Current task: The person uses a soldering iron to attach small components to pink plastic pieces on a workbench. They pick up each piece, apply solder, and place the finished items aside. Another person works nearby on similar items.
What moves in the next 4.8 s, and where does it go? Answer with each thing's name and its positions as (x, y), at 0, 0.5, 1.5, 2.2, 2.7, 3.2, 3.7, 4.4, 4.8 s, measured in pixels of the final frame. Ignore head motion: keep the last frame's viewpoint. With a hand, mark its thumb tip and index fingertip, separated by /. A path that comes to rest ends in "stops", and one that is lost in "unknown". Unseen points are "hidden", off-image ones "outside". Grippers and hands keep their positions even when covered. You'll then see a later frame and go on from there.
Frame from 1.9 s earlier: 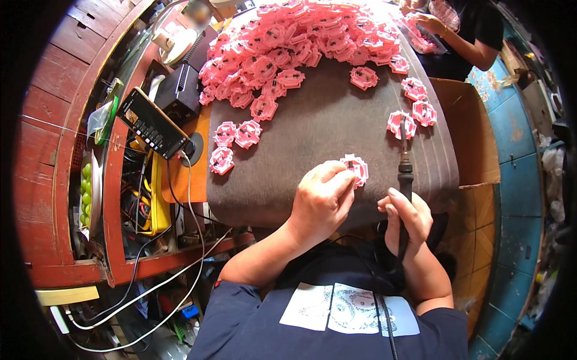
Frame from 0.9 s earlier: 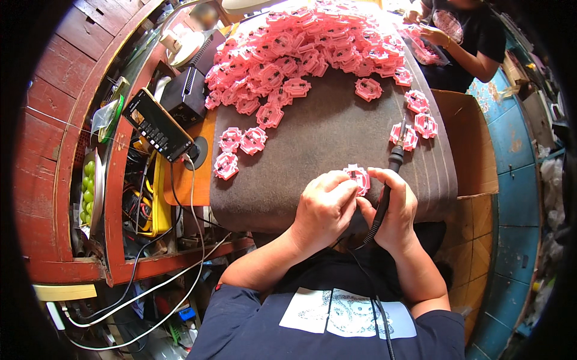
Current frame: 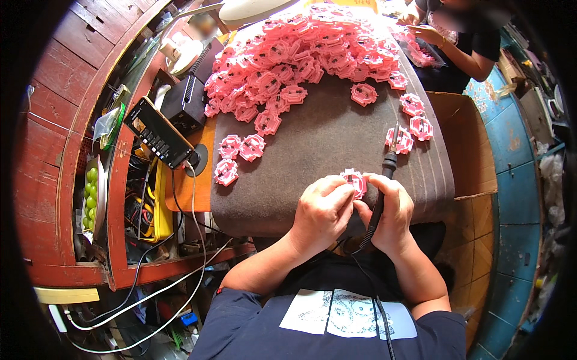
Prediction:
black soldering iron: (389, 165) (390, 150) (385, 169) (399, 162) (387, 173) (399, 194) (385, 228) stops
pink plastic piece: (352, 184) (352, 172) (403, 138) stops
pink plastic piece: (252, 148) (252, 148) (353, 180) stops
left hand: (351, 198)/(355, 187) (277, 168)/(271, 153) (347, 197)/(355, 187) (355, 192)/(359, 183) (350, 193)/(357, 183) stops
right hand: (356, 201)/(372, 176) (360, 187)/(371, 160) (360, 203)/(364, 187) (365, 194)/(375, 180) (357, 202)/(363, 192) (380, 243)/(394, 207) (382, 250)/(391, 236) stops

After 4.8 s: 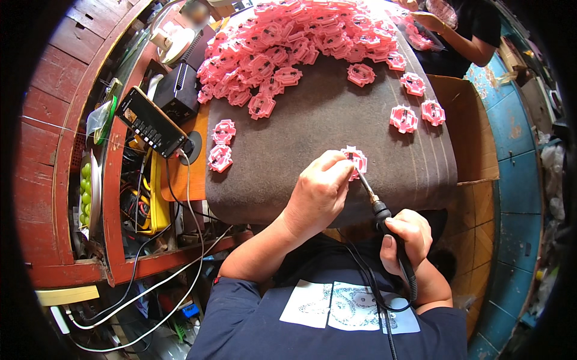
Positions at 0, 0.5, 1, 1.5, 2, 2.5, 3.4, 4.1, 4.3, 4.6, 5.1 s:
black soldering iron: (381, 213) (397, 202) (397, 149) (384, 142) (382, 142) (384, 142) (411, 148) (382, 151) (382, 153) (382, 154) (381, 147)
pink plastic piece: (353, 162) (353, 162) (354, 163) (353, 163) (354, 163) (351, 163) (374, 140) stops
pink plastic piece: (261, 106) (261, 106) (261, 106) (261, 106) (261, 106) (261, 106) (326, 162) (341, 169) (345, 173) (347, 169) (348, 164)
left hand: (348, 175)/(352, 168) (348, 175)/(351, 168) (349, 175)/(353, 167) (349, 175)/(354, 167) (350, 177)/(354, 167) (329, 158)/(328, 147) (337, 180)/(328, 157) (345, 185)/(348, 169) (344, 184)/(350, 173) (345, 189)/(352, 176) (348, 185)/(355, 171)
right hand: (382, 235)/(388, 222) (392, 229)/(401, 213) (366, 187)/(381, 167) (356, 182)/(369, 155) (357, 181)/(368, 156) (356, 179)/(368, 158) (378, 178)/(391, 160) (361, 185)/(365, 168) (360, 186)/(364, 171) (362, 184)/(364, 175) (358, 183)/(365, 167)

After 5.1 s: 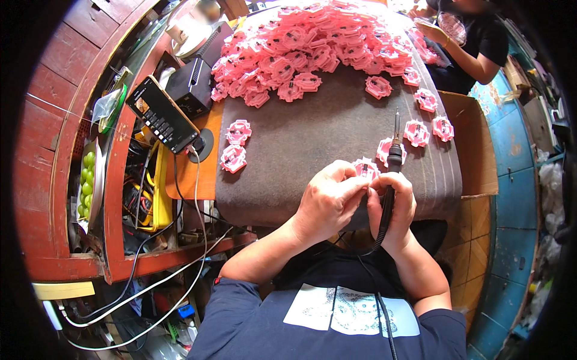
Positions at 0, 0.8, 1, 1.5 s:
black soldering iron: (395, 158) (390, 171) (391, 169) (408, 192)
right hand: (370, 192)/(380, 177) (366, 197)/(374, 188) (364, 197)/(372, 184) (385, 243)/(401, 204)

